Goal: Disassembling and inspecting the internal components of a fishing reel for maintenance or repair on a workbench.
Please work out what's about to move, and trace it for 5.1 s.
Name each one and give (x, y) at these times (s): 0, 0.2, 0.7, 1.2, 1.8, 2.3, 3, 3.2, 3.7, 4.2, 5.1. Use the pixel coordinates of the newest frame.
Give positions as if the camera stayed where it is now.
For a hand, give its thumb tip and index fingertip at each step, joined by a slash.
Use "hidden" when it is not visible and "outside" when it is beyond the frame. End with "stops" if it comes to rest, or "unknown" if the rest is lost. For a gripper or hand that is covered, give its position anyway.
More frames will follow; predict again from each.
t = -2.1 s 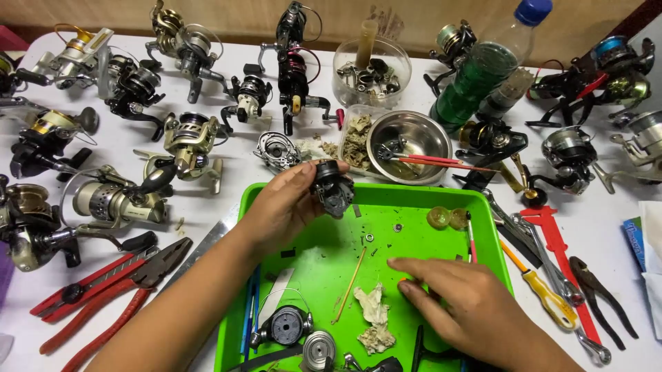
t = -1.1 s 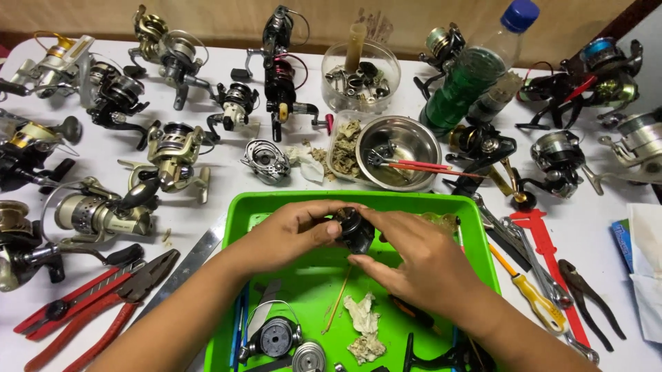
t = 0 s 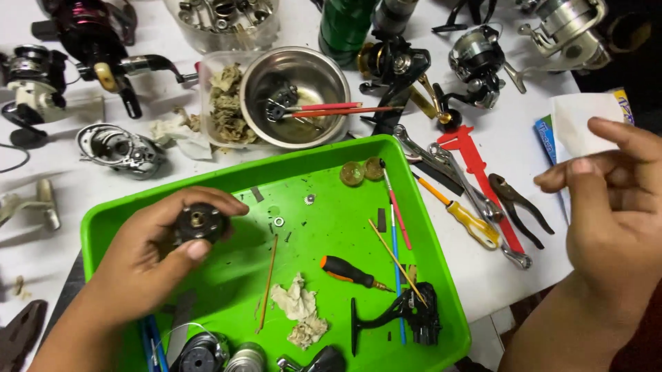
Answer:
black fishing reel body: (201, 225) (205, 234) (230, 247) (199, 258) (206, 256) (201, 255) (196, 241) (190, 243) (191, 242) (206, 238) (223, 241)
yellow-handled screwdriver: (462, 215) (462, 215) (470, 212) (428, 218) (265, 240) (265, 259) (293, 235) (294, 234) (290, 236) (267, 234) (257, 245)
left hand: (208, 241)/(233, 215) (211, 250)/(239, 232) (248, 273)/(253, 243) (237, 270)/(225, 256) (242, 260)/(222, 250) (242, 264)/(216, 247) (233, 259)/(227, 241) (228, 258)/(227, 247) (230, 258)/(228, 246) (243, 250)/(226, 233) (248, 257)/(232, 232)
right hand: (573, 161)/(588, 130) (532, 183)/(529, 160) (468, 227)/(472, 205) unknown

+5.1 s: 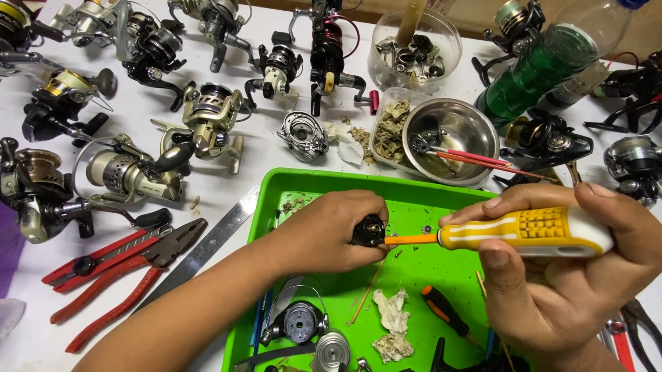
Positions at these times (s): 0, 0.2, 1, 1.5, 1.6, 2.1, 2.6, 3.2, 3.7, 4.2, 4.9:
yellow-handled screwdriver: (494, 234) (493, 236) (488, 259) (481, 250) (477, 243) (473, 237) (472, 238) (471, 236) (462, 241) (464, 244) (469, 235)
left hand: (385, 254)/(378, 228) (382, 253)/(376, 227) (379, 248)/(375, 223) (371, 243)/(363, 223) (369, 243)/(360, 226) (364, 243)/(355, 224) (363, 242)/(353, 223) (361, 245)/(349, 221) (359, 241)/(346, 218) (360, 240)/(349, 215) (367, 230)/(354, 216)
right hand: (497, 238)/(588, 202) (484, 243)/(571, 208) (474, 283)/(546, 255) (483, 275)/(500, 221) (485, 254)/(494, 222) (486, 235)/(491, 195) (479, 264)/(487, 207) (480, 253)/(482, 194) (473, 252)/(467, 204) (471, 261)/(454, 233) (471, 251)/(464, 224)

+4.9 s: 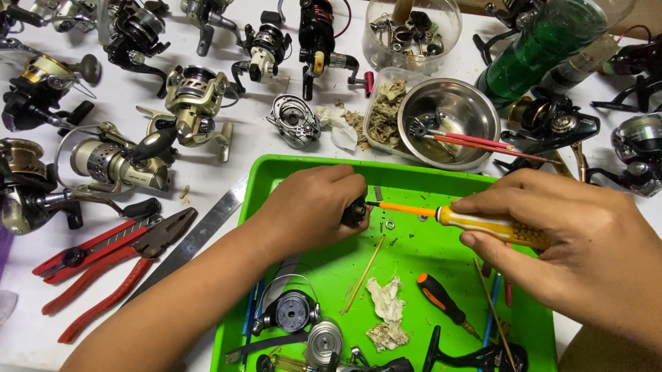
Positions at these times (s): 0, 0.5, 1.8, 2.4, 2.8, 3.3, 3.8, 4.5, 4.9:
yellow-handled screwdriver: (463, 220) (463, 221) (464, 216) (463, 205) (461, 203) (458, 200) (459, 205) (458, 215) (470, 206)
right hand: (465, 237)/(458, 209) (465, 238)/(459, 212) (462, 239)/(465, 201) (469, 207)/(464, 141) (477, 200)/(472, 149) (473, 204)/(475, 140) (471, 214)/(470, 146) (467, 238)/(457, 198) (473, 221)/(467, 193)

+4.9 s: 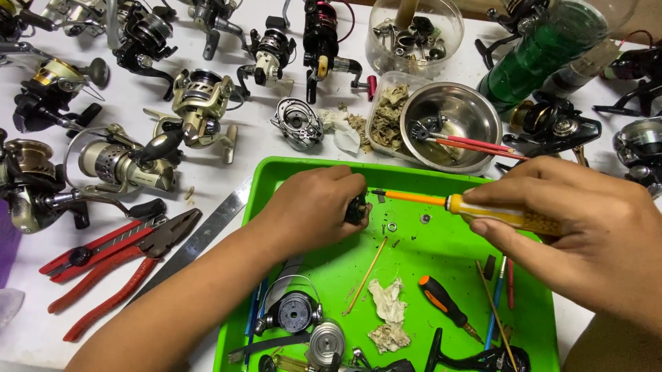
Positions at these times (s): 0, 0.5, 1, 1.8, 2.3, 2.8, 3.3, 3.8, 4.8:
yellow-handled screwdriver: (472, 208) (459, 212) (460, 214) (457, 220) (451, 215) (459, 219) (462, 213) (462, 215) (457, 216)
right hand: (475, 223)/(468, 195) (459, 230)/(450, 203) (462, 231)/(454, 204) (465, 238)/(455, 210) (454, 236)/(448, 202) (463, 237)/(457, 207) (474, 228)/(460, 203) (473, 229)/(462, 204) (476, 238)/(453, 217)

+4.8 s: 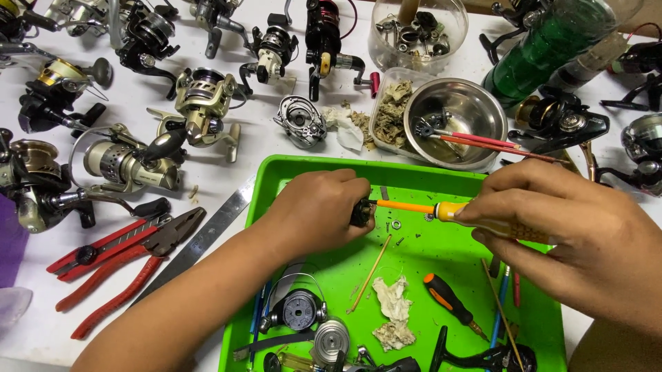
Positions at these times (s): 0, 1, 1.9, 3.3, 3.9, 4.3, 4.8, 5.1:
black fishing reel body: (361, 213) (362, 213) (362, 214) (369, 204) stops
yellow-handled screwdriver: (462, 214) (462, 215) (464, 217) (480, 294) (486, 297) stops
left hand: (367, 220)/(351, 206) (361, 222)/(348, 204) (361, 226)/(349, 203) (377, 227)/(368, 198) (384, 231)/(382, 203) (377, 224)/(369, 193) (379, 227)/(373, 198) (379, 229)/(374, 197)
right hand: (482, 236)/(458, 214) (477, 237)/(468, 186) (471, 237)/(456, 197) (477, 303)/(475, 274) (419, 225)/(420, 220) (397, 210)/(403, 211) (398, 216)/(400, 211) (397, 218)/(399, 213)

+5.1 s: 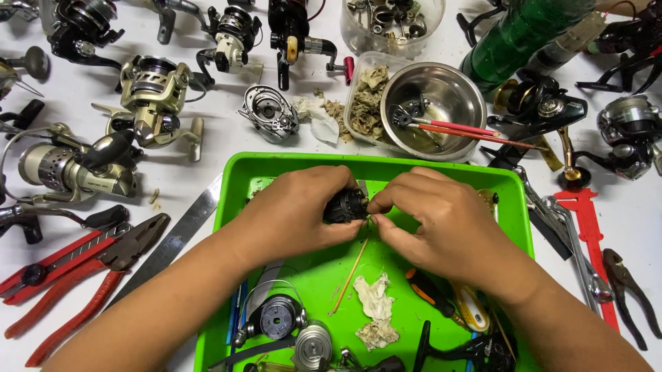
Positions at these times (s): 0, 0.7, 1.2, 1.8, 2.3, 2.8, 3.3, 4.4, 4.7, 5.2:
black fishing reel body: (346, 206) (347, 210) (346, 210) (350, 214) (351, 216) (350, 214) (344, 207) (350, 214) (349, 214) (334, 186)
left hand: (355, 228)/(349, 195) (356, 230)/(349, 199) (355, 229)/(347, 201) (356, 236)/(363, 202) (357, 238)/(363, 205) (356, 237)/(362, 206) (351, 229)/(357, 198) (347, 234)/(351, 203) (348, 231)/(354, 202) (348, 202)/(340, 171)
right hand: (374, 218)/(375, 213) (381, 221)/(379, 216) (380, 219)/(381, 216) (378, 209)/(379, 207) (379, 213)/(380, 206) (385, 210)/(386, 207) (387, 203)/(388, 197) (371, 212)/(374, 207) (381, 209)/(382, 208) (369, 228)/(374, 218)

